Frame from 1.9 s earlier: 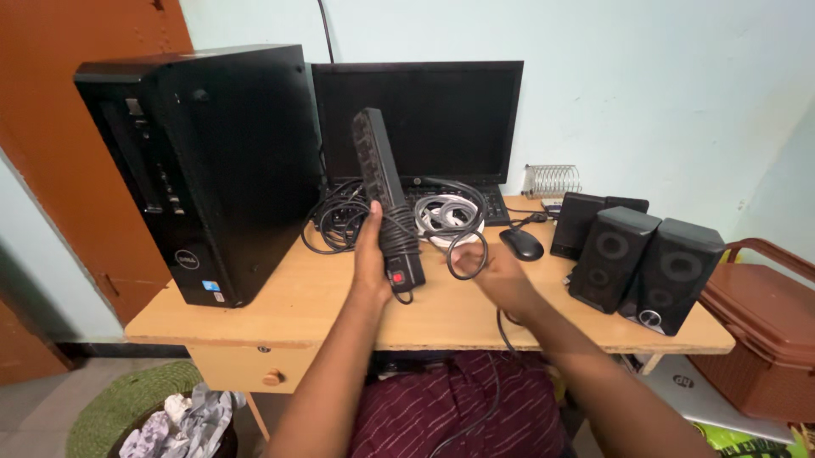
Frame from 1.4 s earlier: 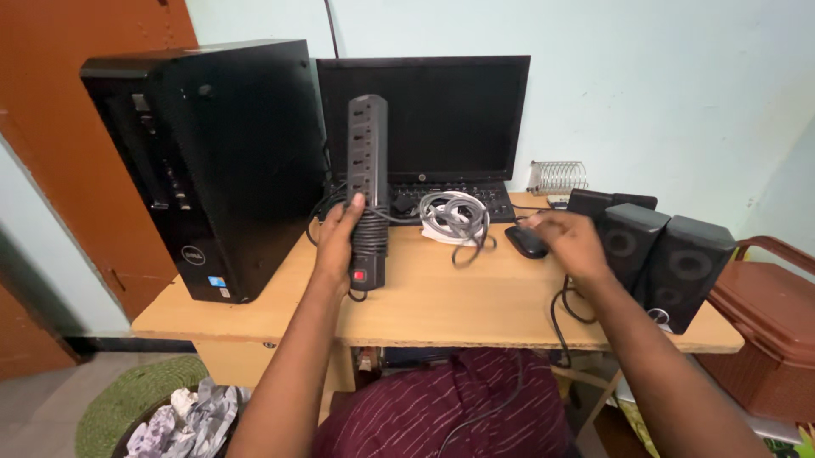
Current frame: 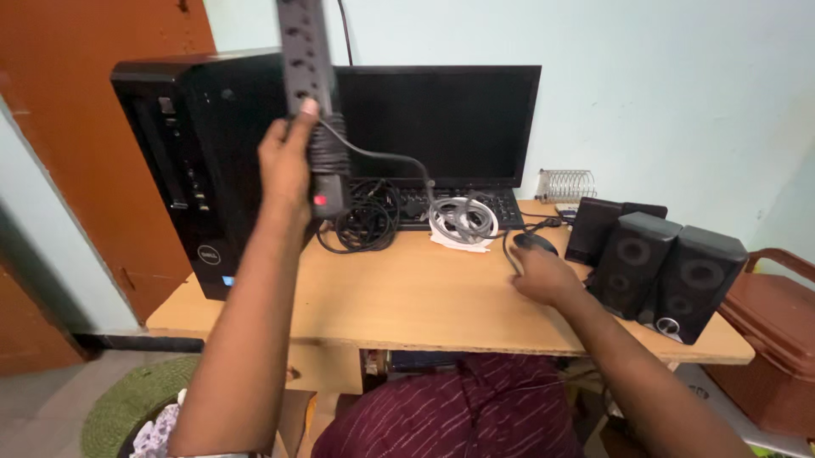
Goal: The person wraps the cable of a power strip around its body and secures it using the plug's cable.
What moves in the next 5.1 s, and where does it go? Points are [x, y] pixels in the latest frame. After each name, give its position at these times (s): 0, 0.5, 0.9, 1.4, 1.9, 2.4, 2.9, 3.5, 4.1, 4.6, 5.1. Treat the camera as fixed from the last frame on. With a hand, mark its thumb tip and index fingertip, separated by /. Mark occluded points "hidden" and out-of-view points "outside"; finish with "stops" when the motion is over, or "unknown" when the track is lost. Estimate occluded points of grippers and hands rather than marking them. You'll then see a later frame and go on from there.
black power strip with cable: [315, 104] [415, 142] [436, 145] [450, 168] [455, 166] [486, 224] [509, 291] [448, 285] [427, 190] [456, 196] [490, 226]
left hand: [308, 109]/[314, 124] [419, 158]/[392, 163] [440, 168]/[404, 166] [428, 175]/[429, 193] [430, 176]/[434, 190] [443, 226]/[468, 223] [456, 282]/[477, 296] [441, 278]/[442, 260] [425, 204]/[400, 181] [446, 201]/[424, 193] [466, 224]/[473, 225]
right hand: [511, 278]/[515, 255] [475, 297]/[435, 181] [472, 194]/[464, 195] [475, 206]/[473, 205] [467, 209]/[467, 218] [496, 271]/[480, 237] [492, 273]/[487, 251] [460, 236]/[485, 224] [472, 242]/[465, 266] [468, 267]/[466, 293] [498, 249]/[488, 249]

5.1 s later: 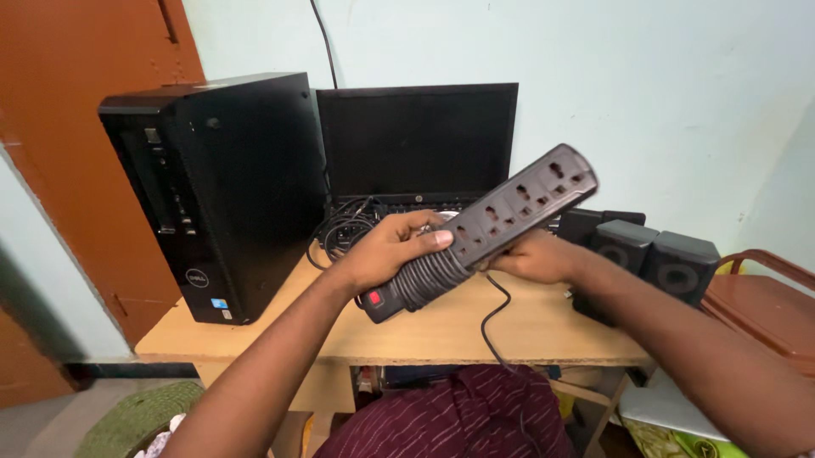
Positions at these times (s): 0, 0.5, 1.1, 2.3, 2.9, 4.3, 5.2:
black power strip with cable: [471, 238] [463, 359] [424, 253] [443, 212] [435, 240] [432, 259] [432, 257]
left hand: [445, 237]/[453, 238] [463, 354]/[440, 333] [437, 254]/[428, 227] [425, 209]/[428, 213] [420, 237]/[432, 243] [424, 253]/[429, 262] [424, 250]/[430, 259]
right hand: [480, 260]/[472, 260] [470, 314]/[476, 295] [477, 251]/[488, 247] [462, 253]/[470, 278] [459, 246]/[453, 255] [452, 259]/[440, 253] [453, 257]/[440, 252]

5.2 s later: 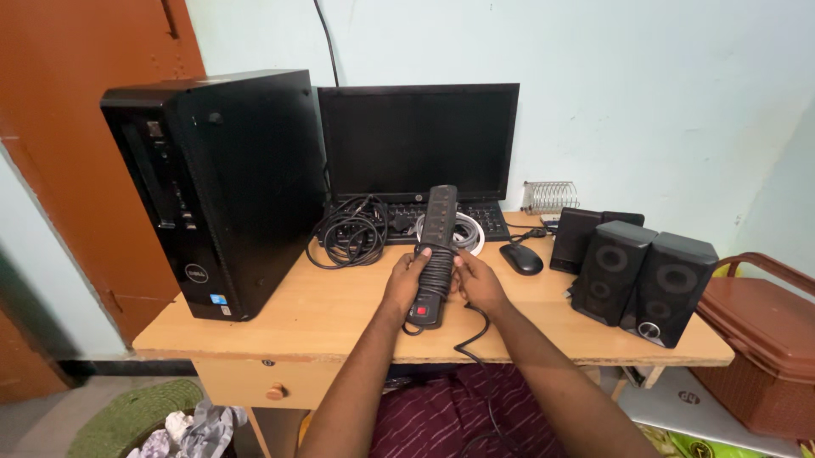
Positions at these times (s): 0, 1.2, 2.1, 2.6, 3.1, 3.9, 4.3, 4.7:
black power strip with cable: [434, 257] [429, 228] [473, 300] [453, 316] [430, 292] [430, 221] [431, 225] [437, 221]
left hand: [426, 250]/[431, 259] [412, 215]/[426, 236] [458, 299]/[450, 293] [440, 323]/[437, 294] [425, 305]/[431, 262] [439, 219]/[413, 201] [422, 214]/[424, 230] [421, 214]/[430, 230]
right hand: [454, 257]/[442, 252] [454, 247]/[438, 242] [481, 300]/[482, 292] [458, 284]/[453, 274] [468, 267]/[472, 280] [452, 215]/[443, 215] [449, 242]/[437, 227] [464, 228]/[468, 231]

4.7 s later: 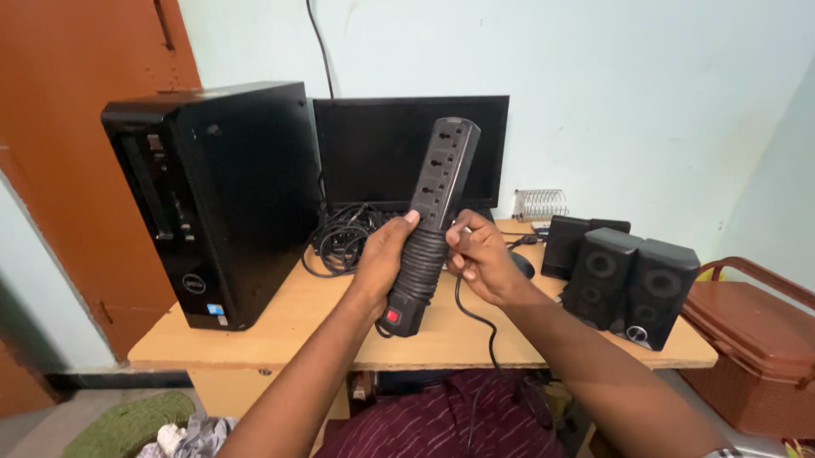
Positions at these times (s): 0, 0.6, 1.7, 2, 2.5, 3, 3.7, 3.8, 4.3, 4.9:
black power strip with cable: [429, 226] [444, 256] [408, 246] [412, 217] [418, 217] [436, 244] [426, 300] [413, 241] [410, 239] [431, 222]
left hand: [413, 220]/[422, 235] [421, 241]/[448, 260] [424, 262]/[406, 229] [419, 216]/[392, 207] [402, 208]/[415, 224] [415, 225]/[436, 242] [446, 313]/[417, 281] [439, 257]/[415, 227] [414, 226]/[398, 209] [417, 214]/[425, 221]
right hand: [456, 233]/[460, 236] [466, 268]/[450, 252] [430, 232]/[427, 251] [436, 226]/[421, 198] [445, 231]/[453, 227] [462, 258]/[447, 242] [439, 269]/[431, 254] [448, 234]/[445, 220] [430, 263]/[420, 234] [462, 241]/[463, 244]

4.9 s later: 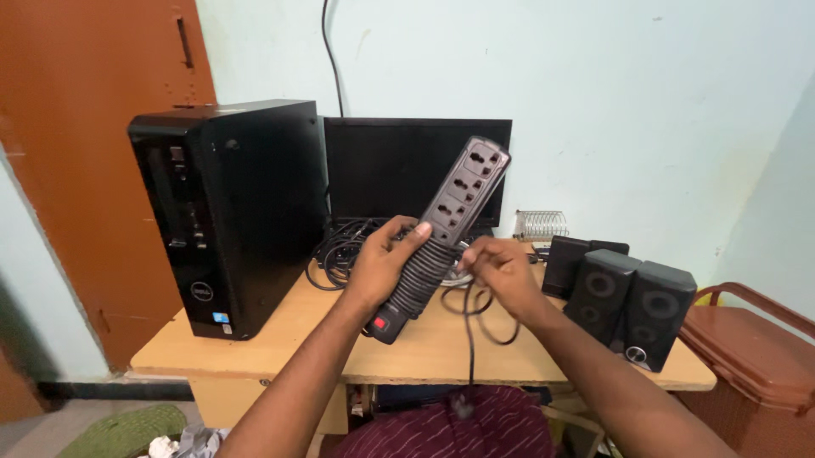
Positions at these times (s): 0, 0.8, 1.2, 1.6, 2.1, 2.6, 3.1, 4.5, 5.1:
black power strip with cable: [437, 239] [427, 282] [430, 294] [429, 289] [430, 291] [428, 291] [430, 291] [442, 281] [423, 231]
left hand: [424, 231]/[431, 238] [412, 262]/[432, 275] [418, 269]/[435, 287] [417, 266]/[434, 283] [418, 266]/[435, 284] [417, 268]/[433, 286] [419, 267]/[435, 285] [459, 296]/[443, 265] [436, 234]/[414, 213]
right hand: [467, 258]/[467, 262] [451, 271]/[441, 286] [455, 276]/[452, 303] [452, 275]/[453, 302] [453, 276]/[450, 302] [453, 275]/[445, 298] [455, 276]/[450, 301] [465, 263]/[484, 243] [463, 238]/[459, 230]

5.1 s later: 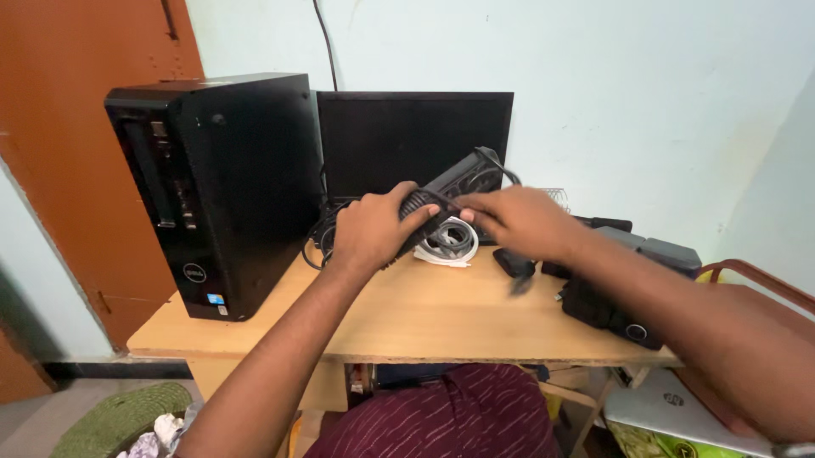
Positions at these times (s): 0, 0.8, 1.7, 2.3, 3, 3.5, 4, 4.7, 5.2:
black power strip with cable: [423, 209] [429, 235] [422, 247] [390, 237] [382, 242] [370, 217] [423, 231] [456, 293] [432, 284]
left hand: [436, 212]/[413, 190] [425, 215]/[416, 217] [416, 219]/[424, 237] [381, 209]/[394, 225] [370, 204]/[386, 214] [355, 189]/[376, 206] [410, 211]/[422, 222] [450, 256]/[467, 273] [474, 269]/[456, 242]
right hand: [464, 216]/[460, 207] [448, 254]/[463, 251] [455, 236]/[460, 242] [466, 209]/[453, 208] [407, 290]/[420, 305] [453, 244]/[454, 211] [460, 229]/[458, 243] [465, 256]/[462, 235] [463, 241]/[474, 225]

